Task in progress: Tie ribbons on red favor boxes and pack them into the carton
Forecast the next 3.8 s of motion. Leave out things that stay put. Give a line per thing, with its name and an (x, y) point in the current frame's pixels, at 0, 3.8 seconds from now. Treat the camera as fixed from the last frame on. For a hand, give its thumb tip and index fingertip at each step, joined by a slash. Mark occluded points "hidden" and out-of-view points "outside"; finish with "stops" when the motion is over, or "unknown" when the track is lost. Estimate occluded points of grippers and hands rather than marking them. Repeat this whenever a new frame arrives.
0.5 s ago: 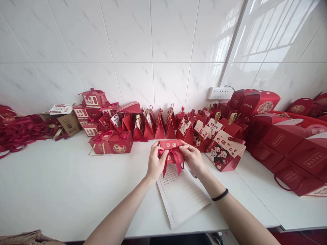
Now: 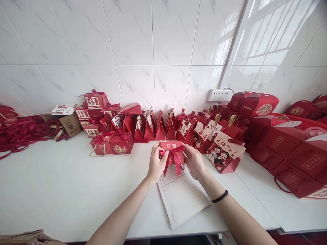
left hand: (167, 151)/(165, 154) (105, 164)/(109, 158)
right hand: (186, 145)/(184, 146) (180, 160)/(184, 163)

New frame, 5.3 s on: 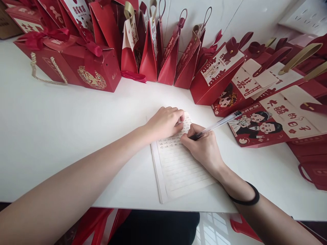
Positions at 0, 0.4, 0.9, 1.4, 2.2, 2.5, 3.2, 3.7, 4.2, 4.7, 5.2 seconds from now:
red favor box with gold emblem and ribbon bow: (95, 67) (95, 67) (95, 67) (95, 67) (86, 68) (107, 67) (187, 98) (188, 103) (190, 100) (187, 106) (181, 100)
left hand: (180, 123)/(181, 123) (180, 123)/(181, 124) (179, 124)/(180, 125) (171, 111)/(175, 106) (101, 72)/(50, 59) (116, 73)/(63, 48) (188, 122)/(167, 73) (193, 129)/(173, 78) (194, 121)/(175, 81) (165, 86)/(163, 66) (182, 110)/(169, 87)
right hand: (186, 136)/(194, 142) (187, 134)/(196, 141) (198, 114)/(198, 116) (220, 114)/(225, 96) (213, 120)/(207, 115) (209, 120)/(205, 115) (192, 127)/(210, 99) (188, 127)/(215, 97) (191, 130)/(228, 91) (213, 129)/(229, 63) (215, 102)/(206, 89)

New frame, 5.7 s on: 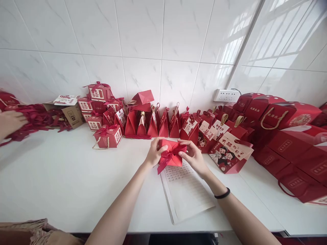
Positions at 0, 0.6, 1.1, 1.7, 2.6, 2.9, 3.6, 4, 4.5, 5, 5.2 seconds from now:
red favor box with gold emblem and ribbon bow: (171, 154) (170, 154) (175, 155) (172, 151) (170, 147) stops
left hand: (167, 146)/(167, 141) (165, 146)/(165, 143) (179, 176)/(175, 140) (169, 152)/(170, 140) (168, 144)/(164, 137) (171, 147)/(168, 139) (171, 147)/(169, 139) (171, 148)/(170, 140) (170, 148)/(169, 139) stops
right hand: (180, 152)/(180, 147) (181, 145)/(182, 154) (184, 143)/(187, 153) (184, 143)/(186, 153) (174, 155)/(177, 168) (160, 162)/(162, 172) (165, 172)/(167, 181) (159, 114)/(164, 105) (171, 115)/(169, 118) (182, 149)/(184, 156) (180, 155)/(185, 161)

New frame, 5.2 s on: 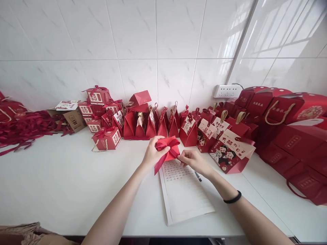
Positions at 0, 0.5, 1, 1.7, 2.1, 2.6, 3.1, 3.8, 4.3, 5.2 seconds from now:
left hand: (168, 147)/(164, 139) (168, 148)/(164, 138) (170, 148)/(166, 140) (167, 145)/(164, 138) (162, 144)/(158, 143) (158, 142)/(157, 147) (156, 141)/(156, 146) (159, 140)/(157, 145) (159, 144)/(158, 147) (168, 153)/(159, 130)
right hand: (176, 155)/(182, 162) (178, 165)/(187, 169) (155, 168)/(161, 179) (172, 141)/(176, 148) (174, 143)/(175, 148) (174, 145)/(176, 148) (176, 144)/(178, 148) (179, 142)/(180, 146) (171, 160)/(177, 133) (173, 156)/(185, 126)

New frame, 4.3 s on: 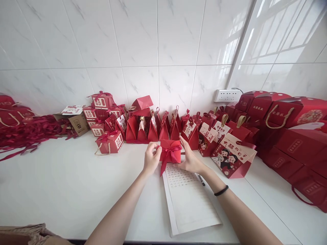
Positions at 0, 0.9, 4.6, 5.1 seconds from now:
left hand: (161, 147)/(160, 151) (169, 157)/(161, 134) unknown
right hand: (173, 164)/(179, 136) (175, 159)/(186, 130) unknown

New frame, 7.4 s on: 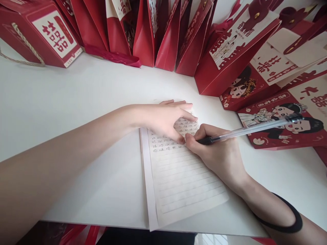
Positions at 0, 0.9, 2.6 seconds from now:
clear pen with black grip: (245, 131) (256, 124) (218, 157)
left hand: (184, 133)/(191, 118) (183, 140)/(194, 120) unknown
right hand: (187, 135)/(199, 147) (206, 111)/(208, 117) (110, 119)/(104, 124)

